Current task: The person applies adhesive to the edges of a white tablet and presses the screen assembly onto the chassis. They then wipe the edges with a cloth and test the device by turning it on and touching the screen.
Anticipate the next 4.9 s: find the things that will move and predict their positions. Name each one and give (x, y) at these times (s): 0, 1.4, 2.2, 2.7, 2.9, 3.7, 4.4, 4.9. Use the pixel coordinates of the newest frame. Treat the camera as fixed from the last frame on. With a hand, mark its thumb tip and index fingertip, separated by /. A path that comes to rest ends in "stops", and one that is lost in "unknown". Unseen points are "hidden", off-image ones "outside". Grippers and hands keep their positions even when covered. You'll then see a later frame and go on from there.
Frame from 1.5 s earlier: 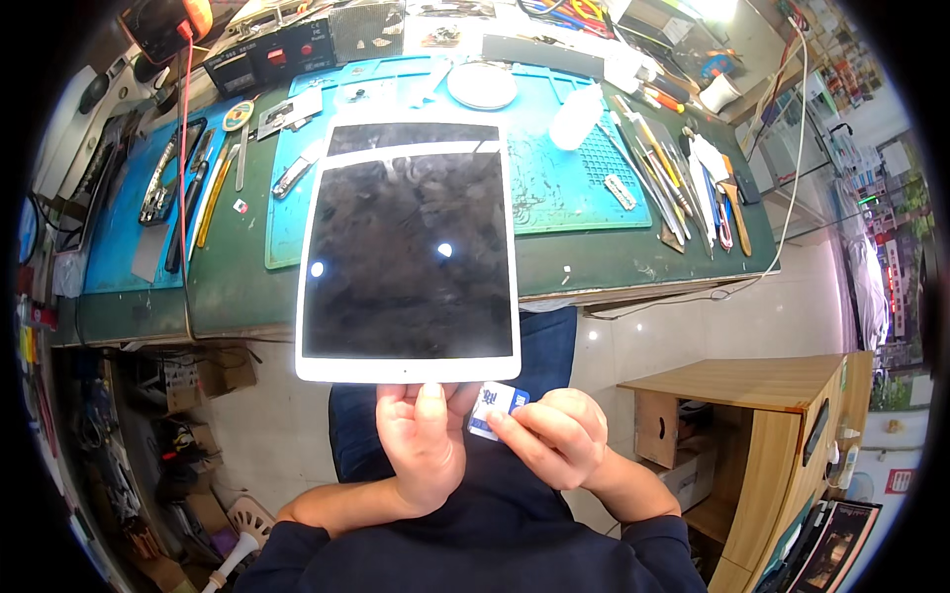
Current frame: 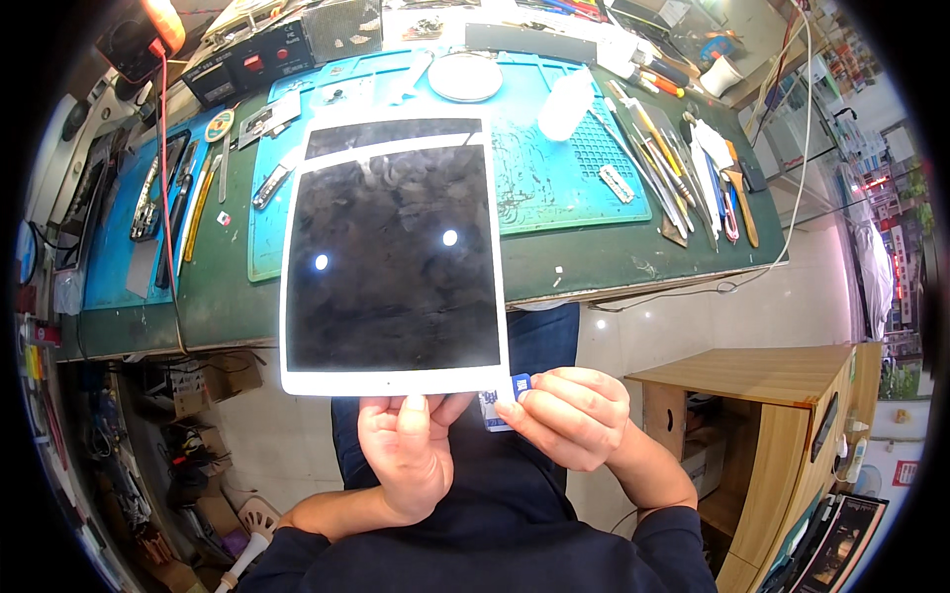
blue and white plastic card: (505, 403) (530, 387) stops
small translucent squeeze bottle: (566, 105) (587, 104) (561, 338) (638, 248) (611, 134) (585, 126) stops
right hand: (517, 403)/(505, 403) (563, 127)/(581, 82) (568, 340)/(548, 330) (611, 270)/(644, 209) (601, 145)/(621, 113) (519, 392)/(515, 401) (513, 378)/(512, 397) (520, 377)/(512, 385)

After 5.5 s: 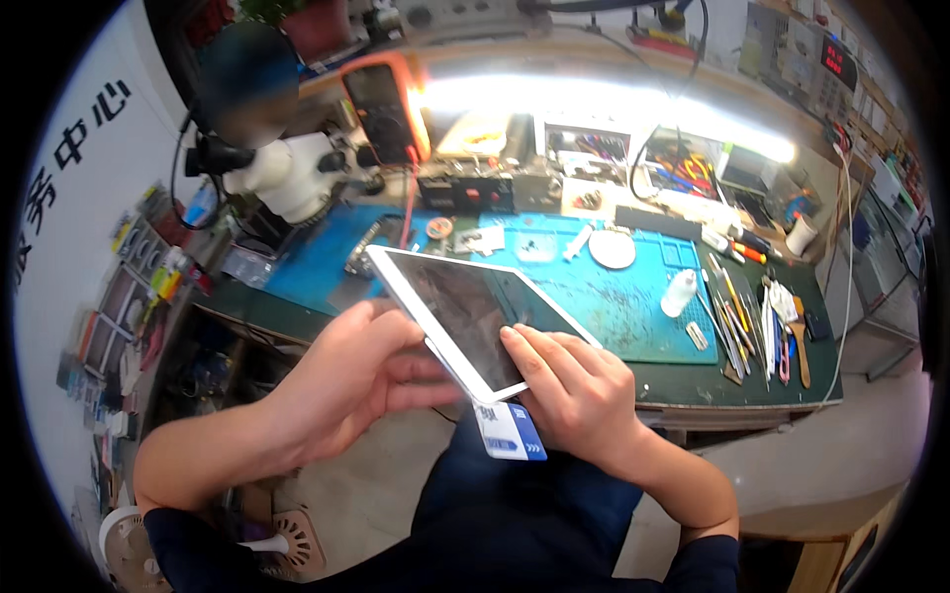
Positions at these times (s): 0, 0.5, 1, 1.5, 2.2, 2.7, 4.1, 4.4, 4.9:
white tablet: (478, 316) (484, 248) (512, 241) (521, 227) (537, 223) (544, 228) (535, 220) (539, 223) (537, 228)
blue and white plastic card: (508, 430) (510, 336) (531, 335) (548, 326) (581, 287) (576, 310) (583, 294) (598, 303) (575, 312)
left hand: (423, 322)/(442, 314) (442, 236)/(433, 210) (465, 228)/(471, 205) (536, 310)/(521, 231) (529, 307)/(537, 249) (525, 309)/(538, 253) (516, 317)/(518, 252) stops
right hand: (528, 373)/(516, 330) (512, 327)/(519, 284) (527, 326)/(541, 272) (532, 328)/(548, 267) (562, 295)/(583, 263) (563, 314)/(582, 287) (568, 301)/(584, 272) (571, 305)/(592, 267) (555, 319)/(580, 288)

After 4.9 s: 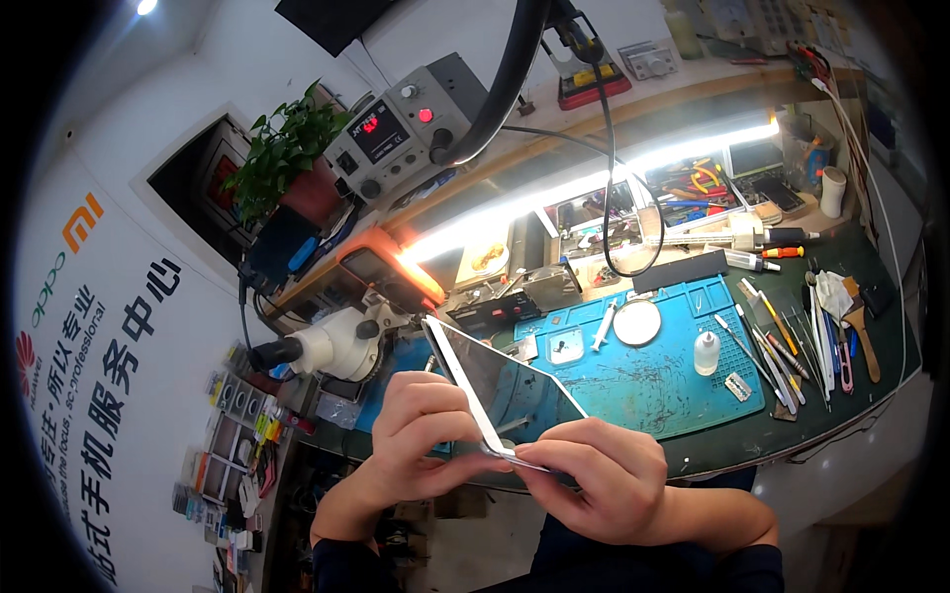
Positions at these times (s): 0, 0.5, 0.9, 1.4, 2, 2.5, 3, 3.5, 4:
white tablet: (505, 388) (506, 391) (507, 395) (475, 373) (485, 392) (502, 386) (512, 391) stops
blue and white plastic card: (531, 464) (527, 467) (494, 471) (510, 438) (499, 415) (549, 428) (542, 459) (529, 470) (516, 481)
left hand: (506, 463)/(481, 430) (506, 460)/(485, 429) (493, 450)/(481, 427) (509, 443)/(490, 409) (507, 429)/(487, 388) (524, 452)/(485, 411) (503, 466)/(472, 439) (496, 480)/(462, 451) (494, 480)/(467, 450)
right hand: (523, 467)/(524, 451) (525, 472)/(524, 448) (520, 482)/(504, 454) (520, 456)/(522, 448) (520, 439)/(548, 442) (551, 443)/(553, 428) (535, 460)/(536, 443) (513, 473)/(521, 459) (516, 479)/(514, 457)

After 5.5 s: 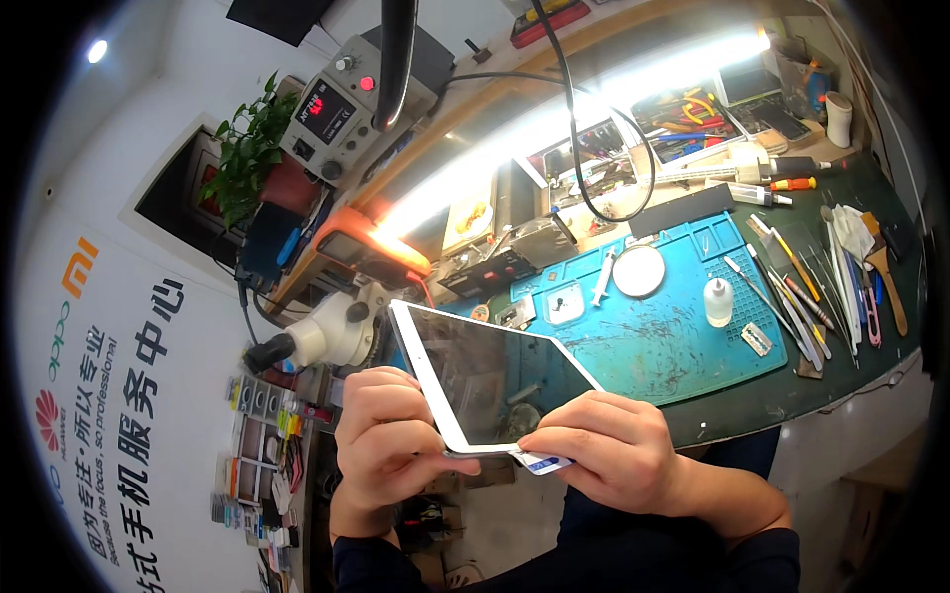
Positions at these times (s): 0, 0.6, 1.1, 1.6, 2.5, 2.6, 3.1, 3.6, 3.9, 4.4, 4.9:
blue and white plastic card: (543, 461) (575, 451) (540, 459) (535, 459) (593, 443) (601, 443) (631, 428) (551, 455) (551, 454) (584, 447) (612, 438)
right hand: (548, 458)/(535, 440) (577, 446)/(568, 432) (538, 457)/(528, 438) (539, 457)/(530, 440) (596, 447)/(590, 433) (603, 446)/(598, 433) (629, 430)/(630, 420) (557, 452)/(556, 441) (559, 449)/(558, 441) (595, 445)/(591, 436) (614, 438)/(614, 428)

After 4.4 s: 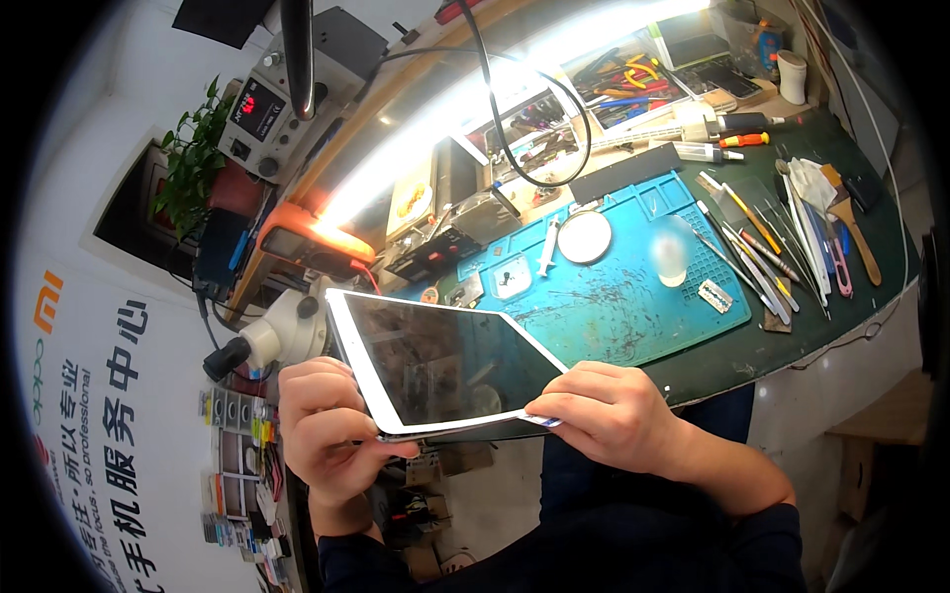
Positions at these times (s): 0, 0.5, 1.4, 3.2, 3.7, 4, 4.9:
blue and white plastic card: (540, 421) (571, 410) (509, 431) (604, 399) (503, 433) (501, 432) (461, 448)
right hand: (552, 418)/(545, 409) (574, 410)/(571, 400) (532, 430)/(516, 415) (612, 405)/(607, 396) (527, 432)/(511, 412) (527, 433)/(510, 413) (496, 449)/(469, 418)

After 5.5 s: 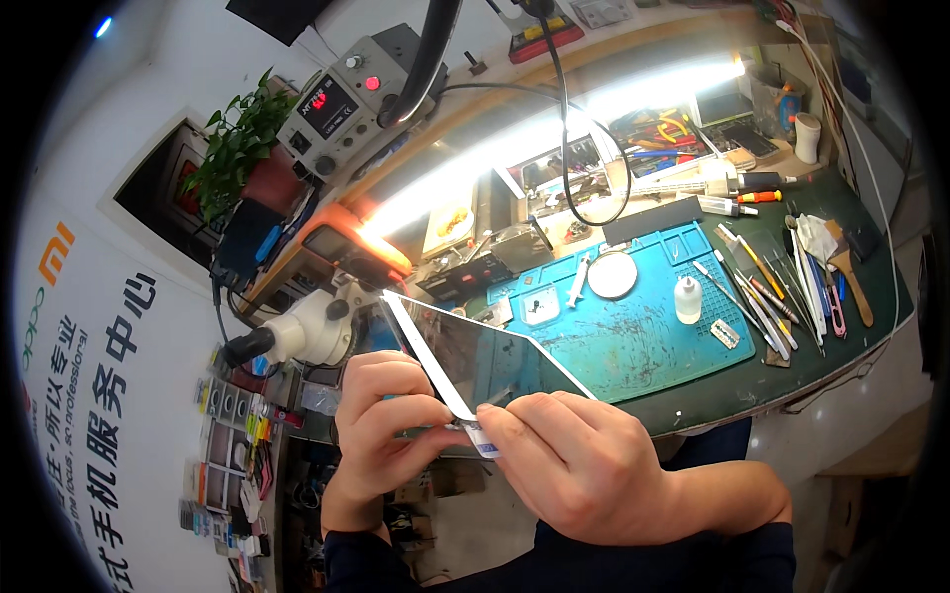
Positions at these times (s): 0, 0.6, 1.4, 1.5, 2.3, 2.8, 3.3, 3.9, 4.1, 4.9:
white tablet: (482, 360) (476, 363) (489, 365) (491, 369) (489, 370) (497, 372) (490, 371) (474, 416) (474, 419) (465, 422)
blue and white plastic card: (481, 440) (482, 445) (592, 433) (579, 433) (584, 432) (592, 431) (604, 427) (585, 439) (584, 441) (571, 435)
small translucent squeeze bottle: (687, 299) (687, 299) (687, 299) (687, 299) (687, 299) (687, 299) (687, 299) (661, 360) (620, 414) (610, 412)
left hand: (476, 438)/(447, 408) (478, 428)/(449, 401) (481, 441)/(436, 417) (480, 443)/(433, 416) (471, 448)/(418, 426) (474, 449)/(418, 426) (475, 448)/(419, 423) (430, 511)/(415, 501) (428, 519)/(423, 508) (422, 525)/(416, 505)
right hand: (511, 444)/(503, 412) (492, 443)/(483, 406) (587, 432)/(582, 414) (586, 432)/(579, 418) (599, 431)/(586, 417) (604, 431)/(591, 416) (607, 441)/(598, 393) (664, 375)/(648, 342) (639, 413)/(613, 393) (624, 418)/(605, 406)

